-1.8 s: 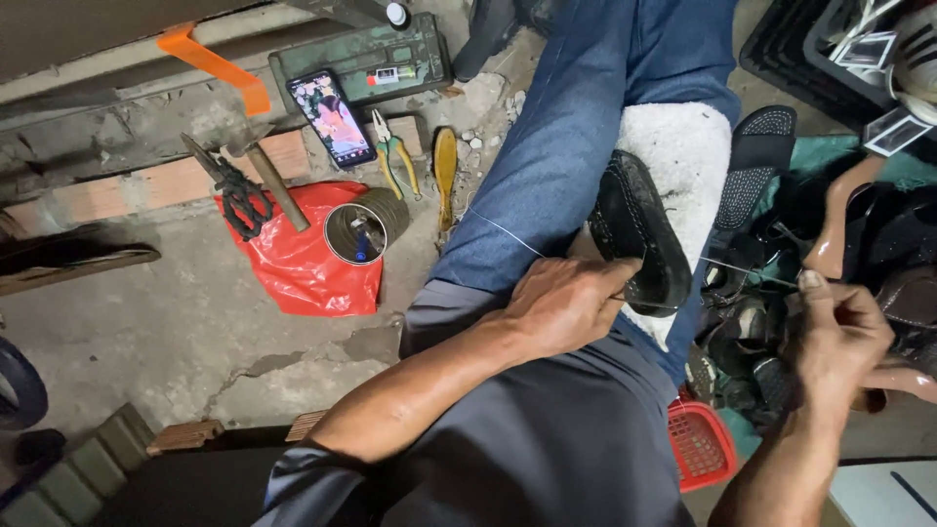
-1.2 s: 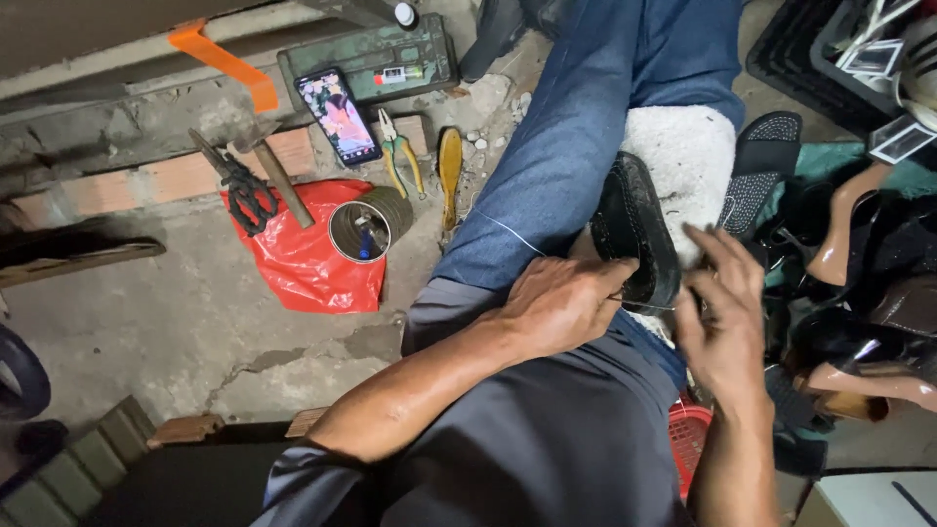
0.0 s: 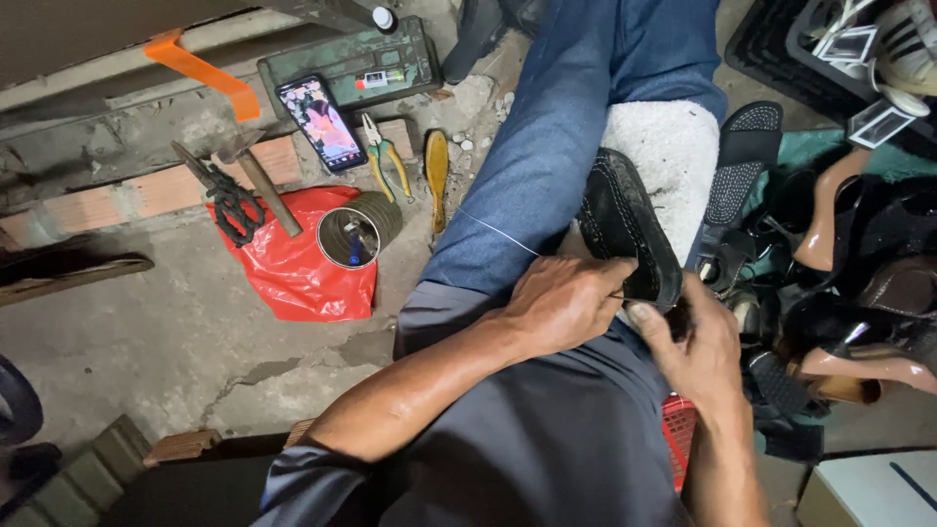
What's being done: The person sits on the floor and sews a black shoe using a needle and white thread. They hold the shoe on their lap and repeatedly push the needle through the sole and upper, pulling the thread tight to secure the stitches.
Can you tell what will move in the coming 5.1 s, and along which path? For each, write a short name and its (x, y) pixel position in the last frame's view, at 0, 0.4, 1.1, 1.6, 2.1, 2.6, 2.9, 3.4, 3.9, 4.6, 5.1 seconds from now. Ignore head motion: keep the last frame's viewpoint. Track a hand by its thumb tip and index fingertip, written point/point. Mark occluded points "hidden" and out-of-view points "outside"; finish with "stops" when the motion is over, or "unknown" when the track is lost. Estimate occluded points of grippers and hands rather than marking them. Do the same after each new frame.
black shoe with white stitching: (630, 228) (656, 230) (654, 190) (655, 190) (649, 218) (656, 214) (659, 218) (641, 225) (632, 225) stops
sewing awl needle: (624, 299) (642, 278) (680, 236) (686, 233) (665, 237) (647, 240) (648, 243) hidden hidden hidden hidden
white thread: (502, 234) (595, 238) (519, 224) (519, 224) (519, 224) (519, 224) (519, 224) (500, 226) (503, 228) (502, 231) (495, 228)
left hand: (616, 286)/(627, 279) (585, 263)/(599, 235) (644, 269)/(691, 247) (658, 264)/(698, 251) (633, 269)/(667, 250) (626, 277)/(667, 242) (638, 277)/(671, 239) (636, 255)/(611, 268) (585, 275)/(610, 267) (597, 272)/(611, 266) (588, 268)/(602, 265)
right hand: (638, 308)/(659, 299) (715, 310)/(701, 322) (702, 263)/(688, 279) (693, 261)/(684, 286) (672, 284)/(684, 290) (667, 289)/(691, 281) (672, 287)/(692, 279) (753, 272)/(750, 283) (695, 299)/(688, 298) (723, 299)/(719, 289) (662, 277)/(662, 255)

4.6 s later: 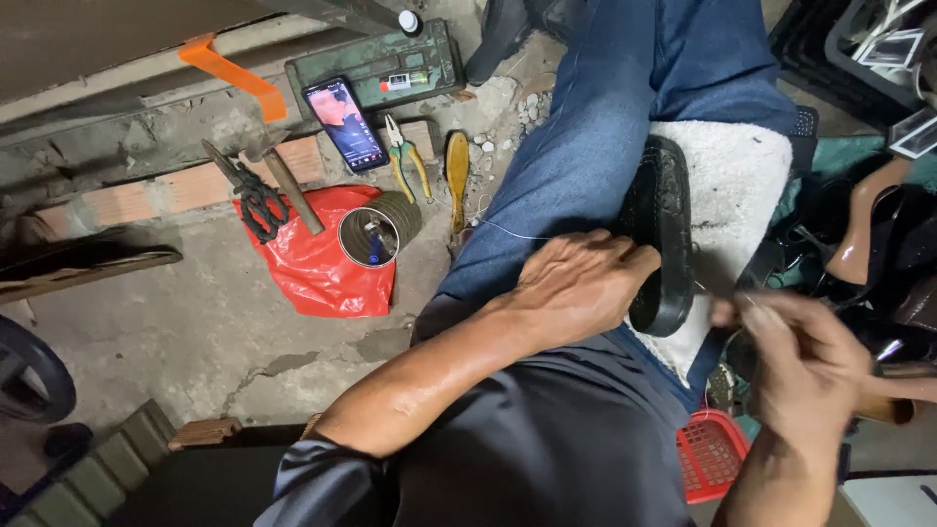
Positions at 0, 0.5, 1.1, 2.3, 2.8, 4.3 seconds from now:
black shoe with white stitching: (659, 234) (652, 234) (615, 229) (675, 225) (687, 229) (681, 221)
sewing awl needle: hidden hidden (478, 240) (688, 277) (641, 239) (692, 257)
white thread: (520, 234) (513, 231) (554, 242) (539, 229) (654, 251) (546, 227)
left hand: (616, 278)/(631, 273) (607, 274)/(621, 271) (527, 265)/(468, 260) (676, 271)/(693, 232) (636, 253)/(661, 220) (694, 266)/(677, 257)
right hand: (748, 310)/(744, 300) (684, 285)/(684, 263) (663, 292)/(671, 265) (693, 301)/(717, 263) (715, 293)/(717, 259) (711, 288)/(711, 260)

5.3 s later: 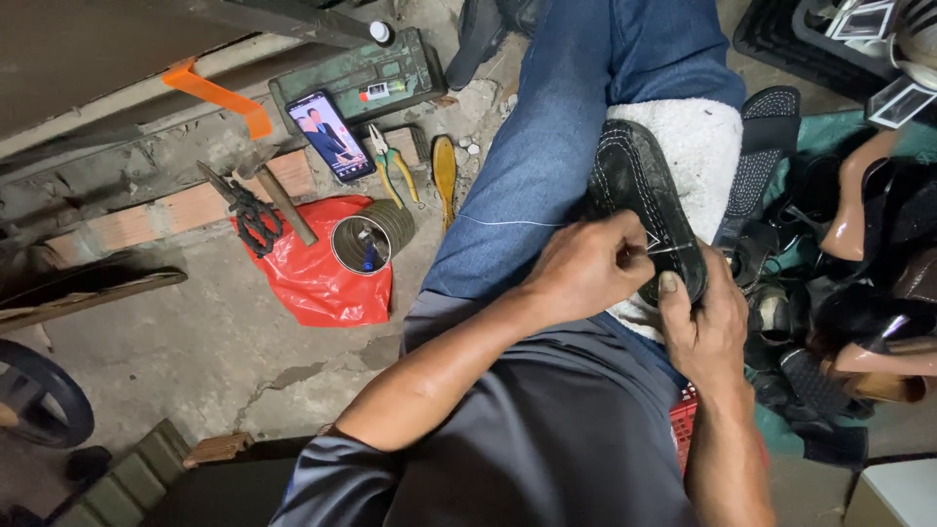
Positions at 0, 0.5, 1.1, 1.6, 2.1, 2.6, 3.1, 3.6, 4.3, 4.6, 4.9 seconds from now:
black shoe with white stitching: (647, 209) (641, 215) (636, 220) (647, 219) (647, 211) (645, 212) (641, 213) (641, 211) (639, 213) (651, 210) (747, 258)
sewing awl needle: (653, 252) (461, 291) (303, 337) (418, 323) (634, 297) (645, 301) (643, 297) (638, 296) (636, 292) (617, 330) (615, 390)
white thread: (520, 222) (550, 263) (480, 267) (582, 251) (502, 262) (495, 259) (487, 264) (487, 269) (487, 269) (487, 269) (504, 301)
left hand: (644, 254)/(636, 247) (477, 306)/(476, 310) (303, 347)/(290, 356) (525, 251)/(527, 226) (626, 286)/(639, 271) (625, 294)/(652, 248) (616, 286)/(646, 249) (621, 287)/(647, 248) (620, 280)/(650, 255) (615, 336)/(639, 300) (595, 380)/(619, 363)
right hand: (668, 274)/(681, 243) (656, 281)/(677, 243) (644, 292)/(671, 245) (649, 296)/(677, 296) (752, 258)/(741, 292) (721, 263)/(752, 230) (748, 284)/(726, 322) (671, 305)/(685, 242) (676, 287)/(670, 289) (711, 286)/(693, 299) (828, 376)/(797, 343)

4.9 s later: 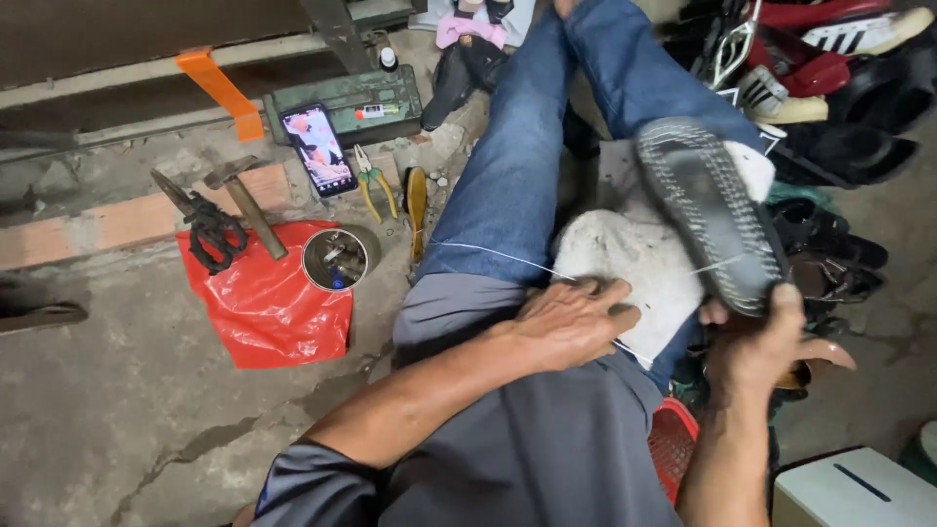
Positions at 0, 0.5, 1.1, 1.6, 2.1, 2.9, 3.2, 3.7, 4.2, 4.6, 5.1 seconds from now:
black shoe with white stitching: (710, 217) (899, 184) (796, 134) (805, 142) (872, 211) (713, 220) (703, 215) (681, 192) (680, 193) (680, 216) (671, 216)
sewing awl needle: (621, 346) (639, 408) (647, 377) (655, 378) (662, 378) (654, 369) (652, 361) (648, 342) (554, 317) (283, 308) hidden
white thread: (527, 262) (531, 292) (694, 274) (553, 259) (735, 301) (693, 312) (694, 305) (681, 281) (636, 234) (515, 290) (639, 207)
left hand: (602, 340)/(622, 321) (605, 379)/(601, 381) (620, 357)/(607, 364) (641, 336)/(640, 342) (646, 365)/(635, 363) (645, 365)/(622, 354) (642, 356)/(619, 347) (633, 337)/(616, 332) (562, 313)/(572, 304) (303, 312)/(306, 311) (572, 224)/(596, 185)
right hand: (785, 289)/(755, 278) (923, 312)/(904, 276) (851, 175)/(852, 189) (887, 173)/(859, 204) (883, 336)/(883, 332) (820, 256)/(778, 280) (807, 249)/(774, 271) (786, 215)/(760, 237) (776, 213)/(736, 242) (776, 248)/(758, 286) (762, 254)/(738, 285)

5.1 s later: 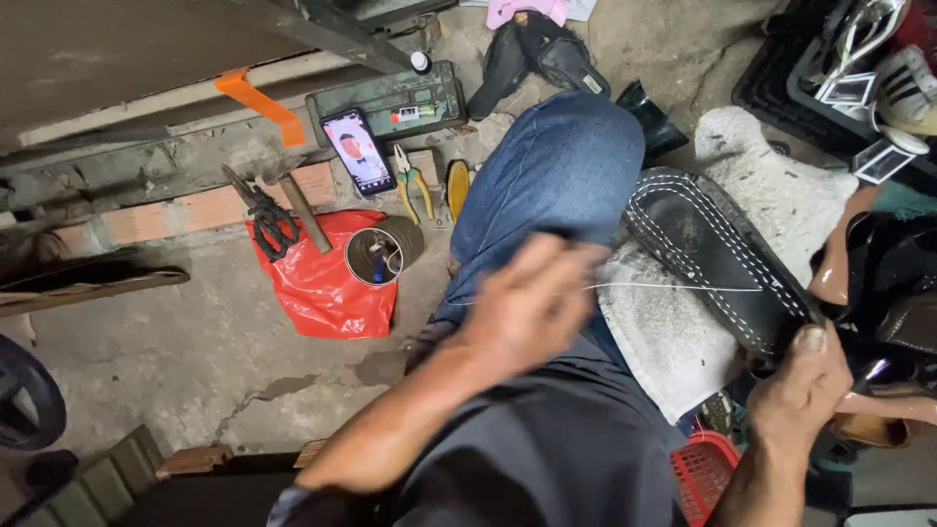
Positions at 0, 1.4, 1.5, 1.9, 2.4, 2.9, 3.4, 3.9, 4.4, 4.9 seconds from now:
black shoe with white stitching: (717, 263) (710, 266) (711, 268) (711, 268) (708, 260) (707, 262) (698, 256) (696, 256) (697, 273) (688, 264)
sewing awl needle: hidden (701, 301) (700, 302) (701, 301) (716, 293) (712, 292) (749, 312) (751, 305) (721, 309) (672, 295)
white thread: (644, 285) (524, 291) (822, 359) (532, 293) (536, 289) (544, 280) (602, 283) (599, 283) (553, 290) (510, 297)
left hand: (573, 284)/(599, 251) (701, 310)/(697, 300) (700, 310)/(701, 299) (700, 310)/(702, 301) (707, 306)/(702, 298) (683, 315)/(705, 288) (704, 333)/(736, 319) (703, 324)/(736, 318) (670, 330)/(717, 313) (653, 328)/(696, 299)
right hand: (820, 335)/(788, 358) (815, 333)/(782, 345) (906, 366)/(833, 357) (781, 377)/(780, 301) (764, 334)/(743, 340) (746, 337)/(739, 336) (751, 328)/(724, 354) (751, 329)/(727, 357) (712, 343)/(720, 359) (680, 337)/(711, 327)

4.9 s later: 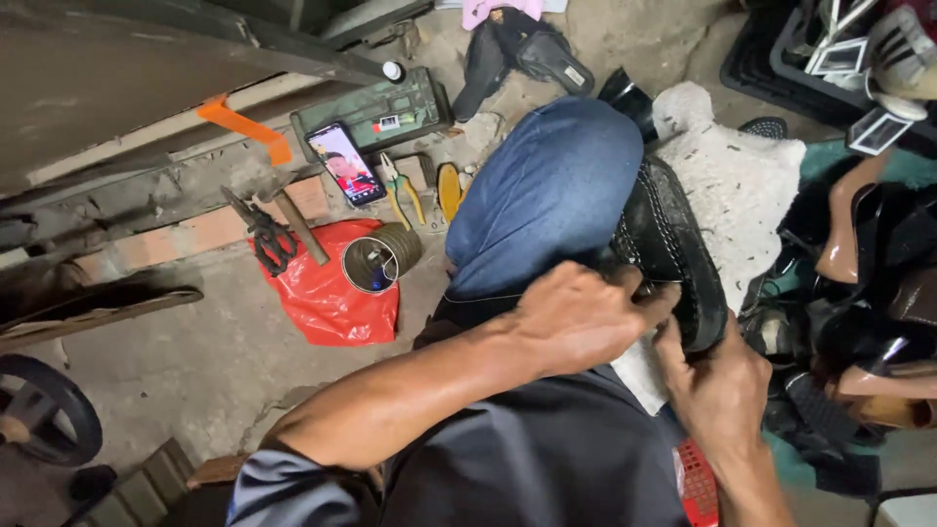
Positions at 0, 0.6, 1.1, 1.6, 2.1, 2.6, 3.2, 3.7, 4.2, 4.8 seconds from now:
black shoe with white stitching: (671, 252) (644, 249) (641, 254) (643, 254) (633, 256) (641, 253) stops
sewing awl needle: (653, 285) hidden hidden hidden hidden (513, 270) (592, 281) stops
white thread: (490, 297) (461, 300) (462, 304) (465, 303) (667, 296) (571, 270) (613, 270) stops
left hand: (634, 320)/(679, 288) (617, 276)/(606, 267) (585, 290)/(608, 285) (585, 290)/(612, 286) (615, 306)/(591, 286) (549, 294)/(487, 285) (592, 275)/(558, 294) stops
right hand: (669, 327)/(701, 314) (764, 321)/(758, 322) (686, 328)/(678, 323) (682, 296)/(681, 276) (692, 314)/(718, 262) (681, 319)/(664, 314) (681, 306)/(657, 321) stops

